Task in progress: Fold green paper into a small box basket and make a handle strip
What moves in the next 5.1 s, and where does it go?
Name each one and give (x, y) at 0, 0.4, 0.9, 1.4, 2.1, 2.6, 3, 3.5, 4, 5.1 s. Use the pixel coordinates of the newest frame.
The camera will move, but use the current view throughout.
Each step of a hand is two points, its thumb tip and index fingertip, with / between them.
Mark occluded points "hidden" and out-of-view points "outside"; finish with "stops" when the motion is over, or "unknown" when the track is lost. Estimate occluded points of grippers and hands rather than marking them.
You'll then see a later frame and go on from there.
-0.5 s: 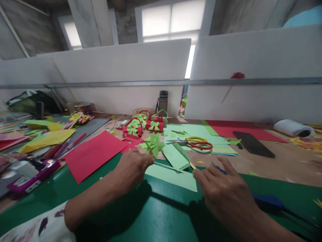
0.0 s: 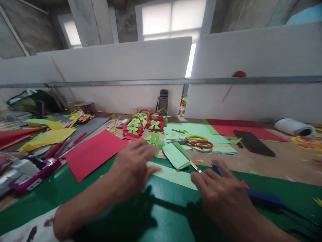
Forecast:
wide light green paper strip: (168, 175) (168, 175) (168, 175) (171, 180) (166, 193) (166, 191) (169, 176) (175, 172) (172, 178) (165, 183)
narrow folded light green paper strip: (154, 148) (145, 139) (142, 147) (138, 155) stops
left hand: (158, 163)/(157, 154) (138, 144)/(139, 150) (145, 154)/(144, 150) (163, 179)/(162, 182) (164, 190)/(156, 201) (161, 186)/(149, 193) (155, 174)/(153, 180) (152, 175)/(153, 181) (152, 178)/(152, 185) (166, 208)/(162, 199)
right hand: (208, 180)/(197, 187) (192, 175)/(191, 170) (189, 185)/(189, 191) (195, 188)/(193, 196) (188, 196)/(196, 202) (190, 196)/(200, 203) (199, 181)/(198, 189) (210, 194)/(201, 195) (200, 190)/(195, 195) (191, 202)/(190, 205)

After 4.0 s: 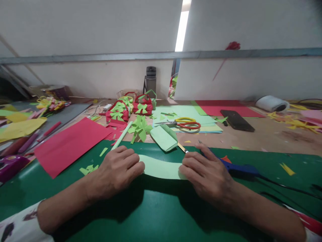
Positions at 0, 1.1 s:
left hand: (138, 165)/(138, 171) (154, 189)/(150, 182)
right hand: (187, 170)/(182, 175) (178, 182)/(177, 184)

